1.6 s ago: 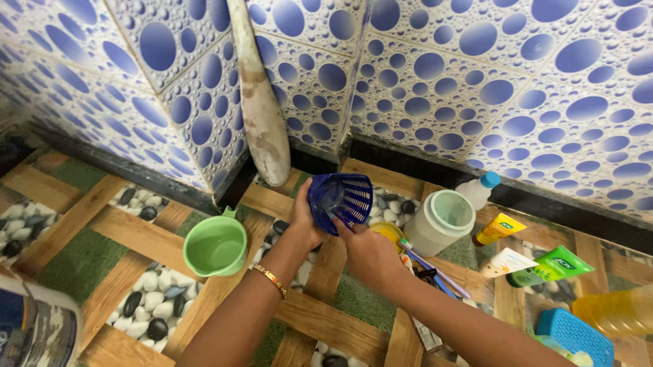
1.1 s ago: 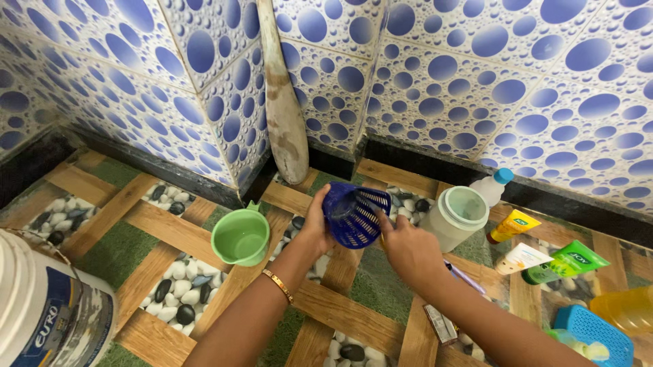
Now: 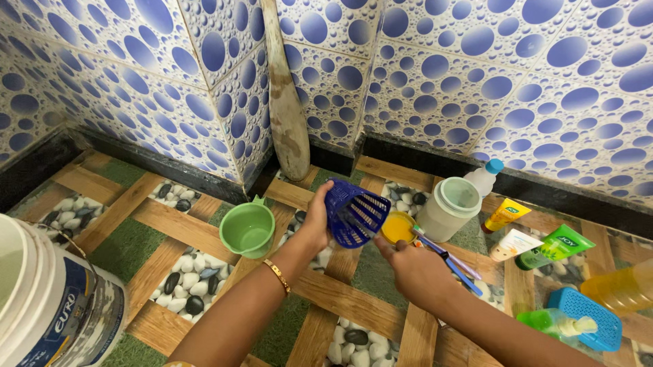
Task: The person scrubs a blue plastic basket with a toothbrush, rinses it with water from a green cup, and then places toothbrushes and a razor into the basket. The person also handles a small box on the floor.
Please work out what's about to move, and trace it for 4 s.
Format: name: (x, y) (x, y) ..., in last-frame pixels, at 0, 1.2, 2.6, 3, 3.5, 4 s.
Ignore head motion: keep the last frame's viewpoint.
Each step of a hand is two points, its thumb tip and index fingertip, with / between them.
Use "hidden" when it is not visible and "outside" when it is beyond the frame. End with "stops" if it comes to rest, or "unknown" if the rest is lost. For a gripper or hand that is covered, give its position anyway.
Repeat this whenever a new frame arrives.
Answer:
gray and white toothbrush: (371, 233) (363, 236) (379, 223) (373, 226) (378, 209) (369, 222)
left hand: (328, 182)/(345, 193) (338, 186)/(357, 196) (335, 192)/(348, 201) (338, 191)/(352, 200) (333, 190)/(351, 199) (329, 184)/(357, 189)
right hand: (406, 270)/(378, 236) (378, 257)/(364, 232) (392, 246)/(374, 225) (390, 251)/(380, 226) (397, 243)/(381, 207) (392, 250)/(375, 219)

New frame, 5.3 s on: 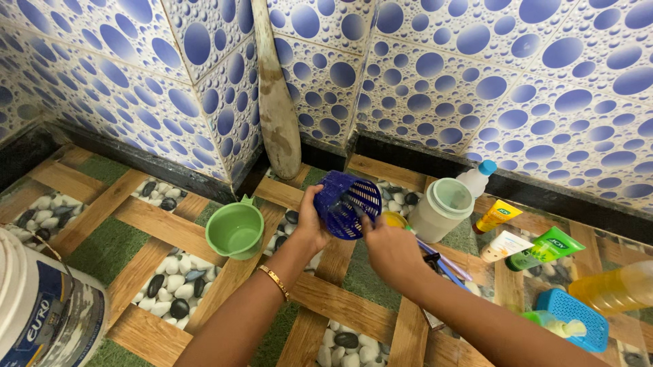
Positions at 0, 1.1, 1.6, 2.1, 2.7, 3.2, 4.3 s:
blue plastic basket: (348, 205) (343, 206) (352, 202) (345, 198) (361, 199) (352, 206) (357, 205)
gray and white toothbrush: (361, 214) (347, 227) (353, 217) (351, 225) (361, 225) (351, 234) (358, 223)
left hand: (318, 185)/(338, 190) (313, 188)/(332, 193) (328, 179)/(347, 186) (312, 201)/(332, 193) (339, 190)/(351, 202) (325, 179)/(345, 192) (333, 184)/(346, 195)
right hand: (380, 239)/(366, 213) (360, 238)/(349, 226) (374, 247)/(356, 218) (368, 246)/(351, 223) (385, 252)/(363, 224) (377, 263)/(356, 234) (383, 253)/(363, 222)

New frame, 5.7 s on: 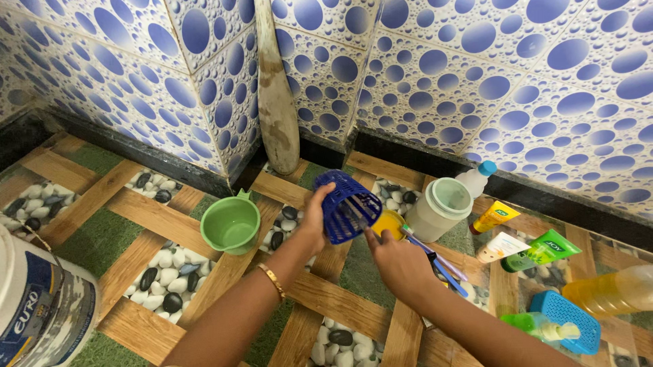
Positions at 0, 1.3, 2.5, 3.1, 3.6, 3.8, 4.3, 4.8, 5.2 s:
blue plastic basket: (347, 206) (358, 213) (357, 217) (362, 227) (347, 233) (360, 228) (356, 224) (362, 229) (351, 230)
gray and white toothbrush: (363, 225) (364, 231) (366, 239) (366, 250) (366, 265) (365, 247) (359, 244) (367, 247) (361, 260)
left hand: (330, 186)/(339, 196) (333, 199)/(352, 198) (328, 203)/(336, 208) (327, 215)/(348, 212) (310, 227)/(330, 220) (322, 221)/(344, 216) (317, 219)/(341, 209) (325, 225)/(347, 215) (315, 230)/(334, 222)
right hand: (392, 256)/(370, 225) (388, 260)/(370, 232) (385, 262)/(370, 238) (390, 274)/(365, 247) (410, 301)/(374, 266) (390, 275)/(370, 241) (387, 272)/(367, 248) (395, 272)/(370, 245) (387, 284)/(366, 265)

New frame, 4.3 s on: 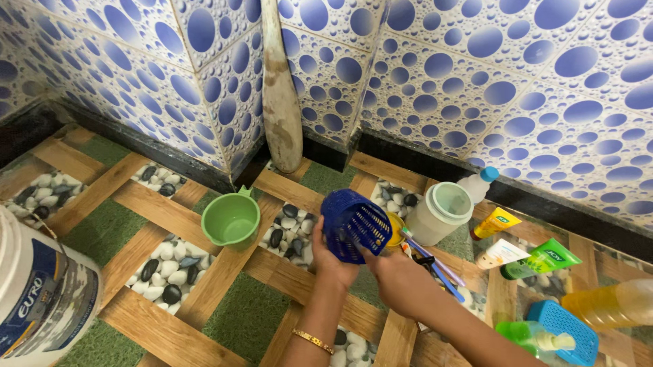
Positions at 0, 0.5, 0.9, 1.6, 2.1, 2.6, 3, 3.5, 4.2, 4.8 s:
blue plastic basket: (356, 225) (363, 231) (351, 231) (369, 236) (371, 238) (360, 239) (355, 231) (358, 225) (372, 220) (372, 213)
gray and white toothbrush: (358, 246) (366, 249) (359, 261) (365, 249) (383, 244) (365, 258) (358, 259) (368, 246) (379, 237) hidden
left hand: (318, 218)/(342, 210) (325, 224)/(348, 216) (315, 229)/(335, 222) (332, 231)/(355, 221) (336, 232)/(358, 226) (323, 222)/(349, 222) (317, 213)/(341, 208) (324, 215)/(350, 216) (339, 211)/(357, 213) (351, 214)/(337, 206)
right hand: (384, 275)/(366, 250) (392, 276)/(369, 247) (384, 287)/(364, 267) (377, 274)/(365, 250) (399, 267)/(391, 249) (399, 290)/(372, 258) (378, 289)/(359, 252) (399, 283)/(369, 243) (409, 272)/(383, 235) (381, 243)/(388, 230)

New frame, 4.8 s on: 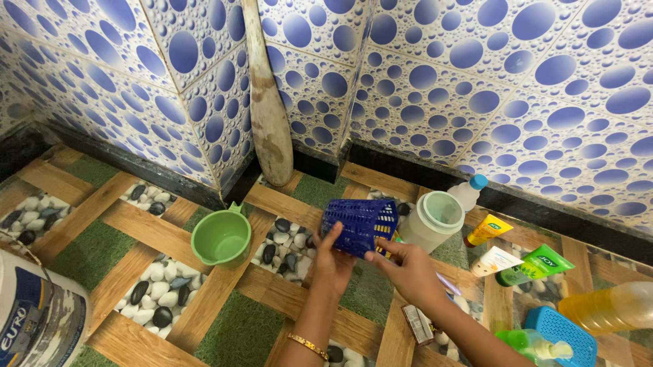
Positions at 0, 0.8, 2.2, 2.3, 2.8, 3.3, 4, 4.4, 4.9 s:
blue plastic basket: (360, 226) (366, 230) (353, 216) (353, 215) (355, 228) (356, 219) (363, 221) (357, 218) (351, 219)
gray and white toothbrush: hidden hidden (370, 228) (370, 227) (395, 223) (379, 227) (365, 239) stops
left hand: (339, 228)/(326, 219) (325, 215)/(349, 217) (350, 227)/(345, 209) (350, 227)/(345, 208) (347, 229)/(343, 218) (359, 230)/(358, 222) (339, 213)/(352, 213) (329, 217)/(341, 215) (331, 214)/(345, 217)
right hand: (370, 257)/(377, 243) (409, 240)/(402, 249) (390, 251)/(385, 247) (394, 250)/(386, 242) (397, 241)/(392, 223) (392, 248)/(387, 230) (387, 265)/(375, 240) (390, 269)/(377, 242) (381, 275)/(373, 250)

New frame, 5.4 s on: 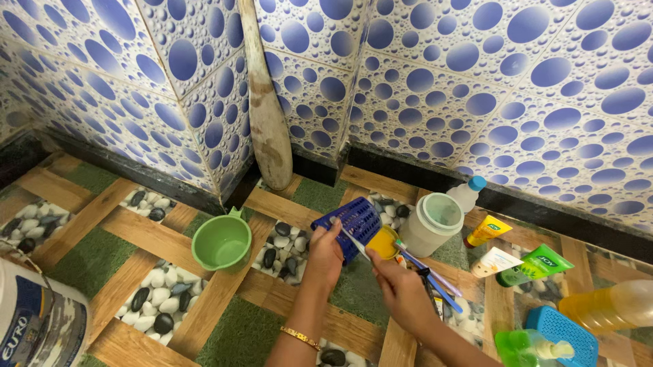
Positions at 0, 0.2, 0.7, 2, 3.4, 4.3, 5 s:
gray and white toothbrush: (364, 250) (391, 232) (380, 240) (365, 246) (394, 235) (381, 235) (377, 232)
left hand: (335, 218)/(341, 219) (337, 223)/(345, 219) (346, 223)/(353, 215) (333, 218)/(338, 211) (334, 222)/(342, 218) (315, 221)/(324, 217) (310, 223)/(318, 219)
right hand: (379, 274)/(369, 249) (397, 259)/(394, 234) (389, 265)/(385, 240) (385, 274)/(374, 243) (402, 254)/(399, 231) (392, 261)/(388, 236) (392, 266)/(386, 236)

